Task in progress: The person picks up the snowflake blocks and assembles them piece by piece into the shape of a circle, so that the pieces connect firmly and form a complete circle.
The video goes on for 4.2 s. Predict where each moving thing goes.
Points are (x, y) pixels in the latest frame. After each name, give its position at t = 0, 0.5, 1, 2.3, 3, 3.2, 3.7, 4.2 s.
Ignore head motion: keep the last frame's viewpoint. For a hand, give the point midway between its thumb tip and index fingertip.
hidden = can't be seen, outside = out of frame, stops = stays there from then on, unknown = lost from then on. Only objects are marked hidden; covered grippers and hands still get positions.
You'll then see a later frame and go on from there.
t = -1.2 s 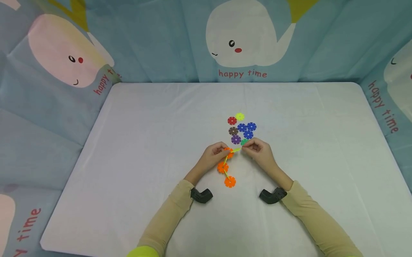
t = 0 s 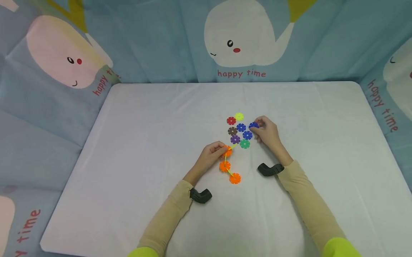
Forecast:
orange and yellow snowflake block chain: (225, 166) (224, 166) (224, 168) (220, 171) (222, 180) stops
blue snowflake block: (254, 126) (246, 143) (244, 146) (241, 151) (233, 152) stops
right hand: (249, 126) (243, 142) (242, 144) (240, 152) (233, 150) (233, 145) (235, 114) (241, 114)

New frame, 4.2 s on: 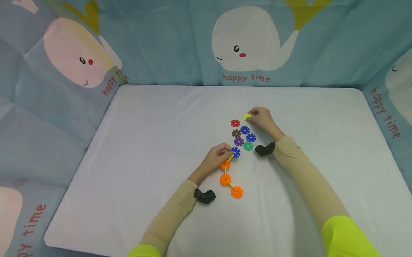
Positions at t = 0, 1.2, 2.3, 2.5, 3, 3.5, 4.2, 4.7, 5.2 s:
yellow snowflake block: (247, 116) (244, 150) (244, 150) (245, 151) (243, 153) (242, 152) (239, 147) stops
blue snowflake block: (251, 138) (251, 138) (251, 138) (251, 138) (251, 138) (251, 138) (252, 136) (254, 135) (247, 147)
right hand: (245, 117) (243, 153) (245, 152) (244, 153) (242, 156) (241, 154) (248, 134) (250, 136) (246, 147)

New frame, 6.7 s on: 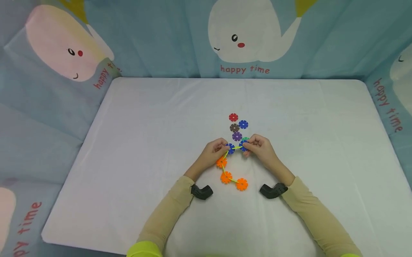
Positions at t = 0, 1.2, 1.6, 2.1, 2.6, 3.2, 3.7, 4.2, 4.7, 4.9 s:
orange and yellow snowflake block chain: (227, 177) (232, 186) (232, 186) (232, 186) (232, 186) (234, 186) (232, 187) (235, 189) stops
blue snowflake block: (230, 148) (222, 160) (222, 160) (223, 160) (222, 160) (223, 160) (222, 162) stops
yellow snowflake block: (237, 148) (228, 153) (228, 152) (228, 152) (228, 152) (227, 152) (227, 154) stops
blue snowflake block: (243, 146) (234, 146) (234, 146) (234, 146) (234, 146) (233, 147) (232, 149) stops
green snowflake block: (246, 139) (247, 142) (249, 143) (243, 146) (242, 147) (241, 147) (239, 150) stops

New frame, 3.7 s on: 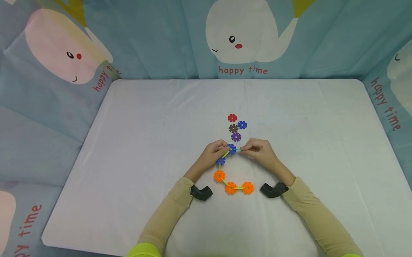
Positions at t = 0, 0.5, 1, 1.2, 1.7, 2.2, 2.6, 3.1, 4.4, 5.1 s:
blue snowflake block: (242, 125) (242, 125) (242, 125) (242, 125) (242, 125) (246, 129) (242, 142) (241, 145) (241, 149) (242, 149)
right hand: (240, 152) (239, 151) (237, 150) (238, 144) (239, 127) (243, 131) (242, 141) (240, 144) (241, 150) (241, 150)

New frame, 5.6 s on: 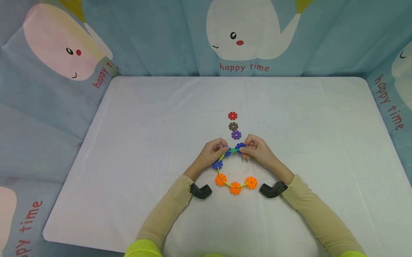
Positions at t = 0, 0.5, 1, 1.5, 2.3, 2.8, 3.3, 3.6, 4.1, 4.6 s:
orange and yellow snowflake block chain: (236, 188) (243, 189) (242, 189) (242, 188) (244, 187) (245, 186) stops
blue snowflake block: (218, 165) (217, 172) stops
yellow snowflake block: (222, 157) (220, 163) stops
blue snowflake block: (227, 152) (223, 157) (219, 157) (219, 157) (220, 156) (220, 157) stops
green snowflake block: (234, 151) (229, 152) (224, 151) (225, 151) (225, 150) (225, 150) (224, 152) stops
blue snowflake block: (241, 147) (234, 147) (230, 145) (231, 146) (231, 144) (231, 145) stops
purple snowflake block: (236, 135) (236, 135) (237, 139) (240, 143) (240, 142) (239, 145) (239, 146) (237, 146) stops
brown snowflake block: (233, 126) (233, 126) (233, 126) (233, 126) (233, 126) (233, 126) (233, 126) (233, 126) (234, 128) (239, 138)
right hand: (239, 149) (235, 144) (235, 144) (237, 144) (238, 144) (238, 147) (238, 149) (237, 148) (231, 139) (236, 138)

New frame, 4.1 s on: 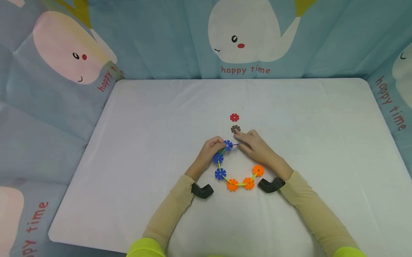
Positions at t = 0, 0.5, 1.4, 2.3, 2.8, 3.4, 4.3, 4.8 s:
brown snowflake block: (236, 129) (241, 139) (244, 142) (245, 143) (245, 142) (243, 143) stops
right hand: (233, 140) (237, 139) (243, 140) (245, 140) (244, 140) (243, 142) stops

